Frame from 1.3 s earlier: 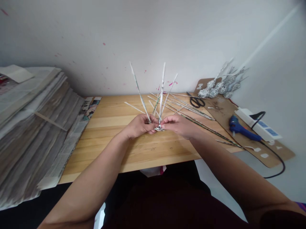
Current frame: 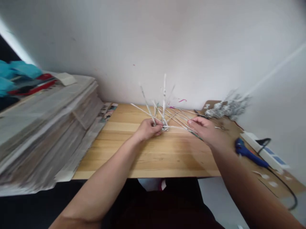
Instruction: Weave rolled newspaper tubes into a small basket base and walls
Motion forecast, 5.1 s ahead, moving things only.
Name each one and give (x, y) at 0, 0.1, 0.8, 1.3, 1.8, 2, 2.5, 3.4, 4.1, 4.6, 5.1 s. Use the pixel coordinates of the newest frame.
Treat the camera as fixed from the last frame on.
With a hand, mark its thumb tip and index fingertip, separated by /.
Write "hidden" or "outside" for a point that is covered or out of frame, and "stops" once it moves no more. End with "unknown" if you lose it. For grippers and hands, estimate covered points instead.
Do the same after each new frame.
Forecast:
right hand: (187, 121)/(188, 124) (193, 121)/(194, 126) (193, 124)/(192, 125) (182, 116)/(181, 116) (187, 118)/(185, 117) (190, 118)/(185, 117) unknown

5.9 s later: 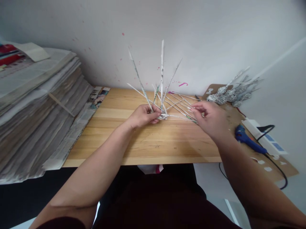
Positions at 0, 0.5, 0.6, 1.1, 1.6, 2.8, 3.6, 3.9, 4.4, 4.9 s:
woven newspaper basket with spokes: (163, 114) (161, 114) (162, 115) (162, 121) (164, 127) (165, 123) (167, 121) stops
left hand: (161, 115)/(160, 114) (163, 119)/(158, 115) (163, 120)/(158, 115) (162, 124)/(158, 123) (162, 129)/(158, 127) (160, 114)/(154, 110) (163, 122)/(167, 125) (164, 124)/(168, 127) (166, 125)/(166, 124) (166, 126)/(167, 117)
right hand: (193, 109)/(191, 108) (204, 108)/(203, 110) (196, 115)/(194, 117) (183, 130)/(180, 127) (171, 128)/(166, 127) (167, 130)/(169, 129) (168, 127)/(171, 128) (168, 127)/(171, 127) (166, 125)/(169, 126) (171, 127)/(170, 126)

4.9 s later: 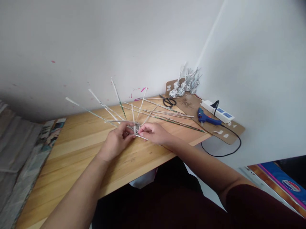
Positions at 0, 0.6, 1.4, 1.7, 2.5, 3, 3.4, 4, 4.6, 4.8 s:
woven newspaper basket with spokes: (134, 128) (135, 127) (137, 127) (127, 119) (129, 122) (131, 122) (131, 123) stops
blue hot glue gun: (206, 118) (206, 118) (206, 118) (204, 117) (208, 110) (155, 131) (148, 137) stops
left hand: (136, 135)/(134, 126) (135, 135)/(137, 134) (132, 134)/(136, 134) (124, 127)/(126, 124) (124, 128)/(128, 126) (126, 128)/(131, 125) stops
right hand: (140, 134)/(139, 133) (139, 136)/(139, 138) (169, 121)/(167, 122) (204, 119)/(205, 116) (204, 115)/(205, 116) (155, 141)/(152, 138) (152, 145)/(151, 141) (153, 144)/(151, 141) stops

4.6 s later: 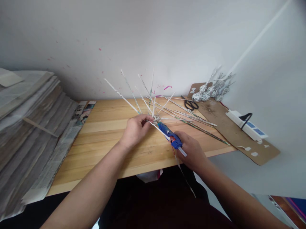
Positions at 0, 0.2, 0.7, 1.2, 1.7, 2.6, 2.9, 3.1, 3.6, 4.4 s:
woven newspaper basket with spokes: (155, 118) (155, 119) (155, 119) (156, 119) (155, 120) (154, 121) (153, 119) (152, 118) (148, 109) (136, 99)
blue hot glue gun: (171, 135) (171, 136) (169, 136) (168, 136) (171, 135) (172, 133) (194, 129) (224, 125) (231, 122) (223, 123)
green-patterned rolled newspaper tube: (199, 128) (199, 128) (199, 128) (199, 128) (199, 128) (199, 128) (199, 128) (199, 128) (199, 128) (193, 119)
left hand: (150, 122)/(153, 121) (150, 122)/(153, 122) (151, 122)/(153, 121) (151, 122)/(154, 121) (150, 123)/(154, 121) (150, 123)/(154, 121) (148, 121)/(150, 119) (148, 121)/(149, 119) (144, 114)/(143, 111) (134, 106)/(132, 103)
right hand: (174, 142)/(172, 139) (174, 142)/(172, 139) (173, 144)/(170, 140) (173, 144)/(170, 139) (173, 142)/(171, 137) (172, 141)/(171, 136) (195, 136)/(191, 126) (223, 131)/(220, 123) (233, 127)/(234, 118) (187, 118)/(185, 120)

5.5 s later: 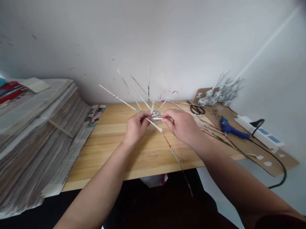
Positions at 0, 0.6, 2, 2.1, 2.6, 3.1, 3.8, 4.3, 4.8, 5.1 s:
woven newspaper basket with spokes: (154, 116) (156, 117) (157, 120) (158, 120) (159, 122) stops
green-patterned rolled newspaper tube: (209, 132) (207, 134) (209, 134) (209, 134) (208, 136) (208, 136) (206, 142) (205, 139) (206, 141) (207, 143)
left hand: (150, 118)/(152, 116) (151, 119)/(155, 118) (157, 125)/(158, 124) (156, 125)/(158, 124) (157, 127)/(159, 127) (157, 127)/(158, 125) (155, 127)/(156, 124) (157, 128)/(158, 126) (156, 129)/(158, 126) (156, 128)/(156, 124)
right hand: (164, 120)/(163, 120) (163, 118)/(162, 120) (163, 123)/(161, 124) (163, 124)/(161, 124) (164, 127)/(162, 127) (162, 127)/(162, 128) (162, 127)/(160, 126) (162, 127)/(161, 128) (161, 128)/(159, 129) (160, 128)/(160, 131)

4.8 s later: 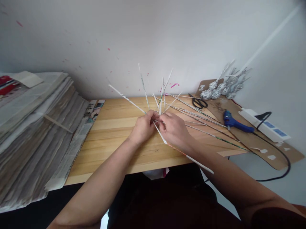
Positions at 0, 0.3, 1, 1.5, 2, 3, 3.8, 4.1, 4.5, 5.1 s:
green-patterned rolled newspaper tube: (209, 135) (210, 137) (208, 138) (207, 138) (207, 137) (200, 137) (218, 139) stops
left hand: (156, 123)/(159, 120) (157, 123)/(157, 118) (157, 125)/(158, 119) (148, 124)/(158, 120) (152, 123)/(159, 123) (159, 124)/(160, 126) (160, 124)/(163, 123) (159, 124)/(160, 124) stops
right hand: (162, 122)/(160, 123) (161, 122)/(161, 125) (162, 125)/(162, 118) (161, 125)/(162, 125) (161, 125)/(162, 126) (172, 112)/(171, 113) (164, 116)/(163, 117) stops

